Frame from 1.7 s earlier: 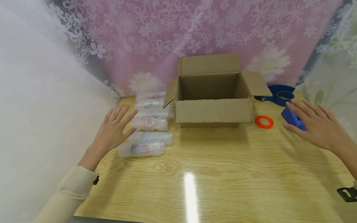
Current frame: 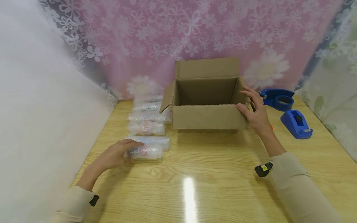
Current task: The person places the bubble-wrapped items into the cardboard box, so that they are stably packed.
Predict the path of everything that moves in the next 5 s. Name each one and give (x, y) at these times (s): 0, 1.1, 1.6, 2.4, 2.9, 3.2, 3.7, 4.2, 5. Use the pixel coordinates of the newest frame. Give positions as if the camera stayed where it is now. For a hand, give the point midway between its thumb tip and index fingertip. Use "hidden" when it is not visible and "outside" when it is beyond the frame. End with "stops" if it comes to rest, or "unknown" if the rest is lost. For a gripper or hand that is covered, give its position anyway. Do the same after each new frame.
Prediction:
bubble-wrapped item with red and dark print: (141, 152) (153, 102) (185, 79) (207, 93) (211, 99) (209, 102) (208, 102) hidden hidden
left hand: (142, 152) (149, 108) (179, 86) (207, 92) (210, 99) (209, 101) (208, 101) (208, 101) (209, 92)

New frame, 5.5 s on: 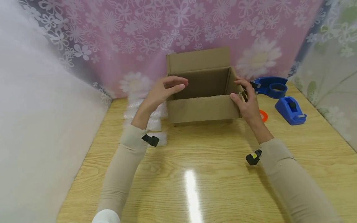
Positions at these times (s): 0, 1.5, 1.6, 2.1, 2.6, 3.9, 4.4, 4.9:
bubble-wrapped pale blue item: (146, 139) (146, 139) (146, 139) (147, 141) (147, 142) (156, 118) (173, 96) (194, 88)
left hand: (189, 85) (148, 134) (148, 136) (150, 142) (151, 143) (156, 120) (173, 99) (192, 90)

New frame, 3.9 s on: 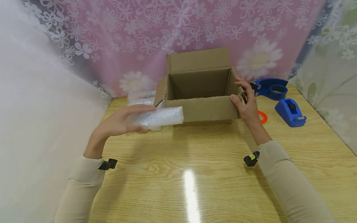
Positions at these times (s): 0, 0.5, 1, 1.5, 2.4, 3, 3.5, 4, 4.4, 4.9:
bubble-wrapped pale blue item: (155, 118) (173, 95) (194, 88) (203, 83) (206, 87) (204, 90) (209, 96) stops
left hand: (156, 120) (172, 99) (192, 90) (201, 85) (204, 88) (203, 90) (201, 89) (201, 88) (201, 83) (185, 81)

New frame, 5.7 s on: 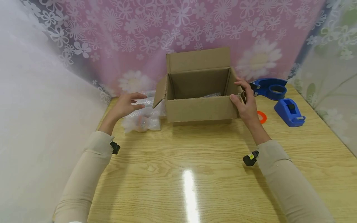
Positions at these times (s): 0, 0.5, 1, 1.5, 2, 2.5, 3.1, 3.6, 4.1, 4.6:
bubble-wrapped item with orange ring: (141, 125) (141, 125) (142, 124) (144, 125) (143, 126) (140, 120) (130, 99) (143, 82) (169, 73) (194, 77)
left hand: (150, 101) (147, 117) (149, 121) (151, 124) (152, 125) (146, 120) (136, 100) (149, 84) (171, 76) (196, 81)

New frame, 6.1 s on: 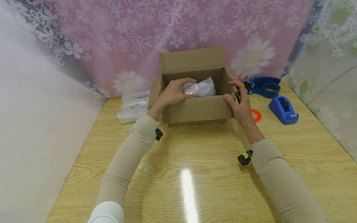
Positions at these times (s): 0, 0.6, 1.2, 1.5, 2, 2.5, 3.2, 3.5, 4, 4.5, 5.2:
bubble-wrapped item with orange ring: (196, 89) (197, 94) (203, 96) (203, 96) hidden hidden hidden hidden hidden hidden hidden
bubble-wrapped white item: (138, 114) (138, 114) (138, 114) (138, 114) (138, 114) (138, 114) (138, 114) (141, 114) (140, 118) (138, 119) (124, 103)
left hand: (198, 90) (197, 93) (199, 91) (197, 86) (167, 78) (147, 93) (147, 110) (147, 114) (146, 117) (144, 118) (129, 103)

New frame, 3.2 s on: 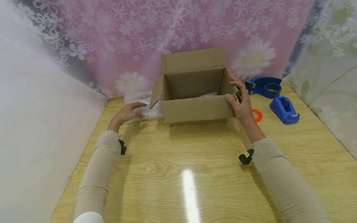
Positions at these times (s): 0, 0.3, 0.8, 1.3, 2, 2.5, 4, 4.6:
bubble-wrapped white item: (143, 113) (144, 113) (143, 117) (141, 119) (128, 103) (128, 86) (196, 83) (201, 90)
left hand: (149, 110) (149, 114) (148, 117) (146, 118) (132, 103) (133, 86) (199, 83) (203, 90)

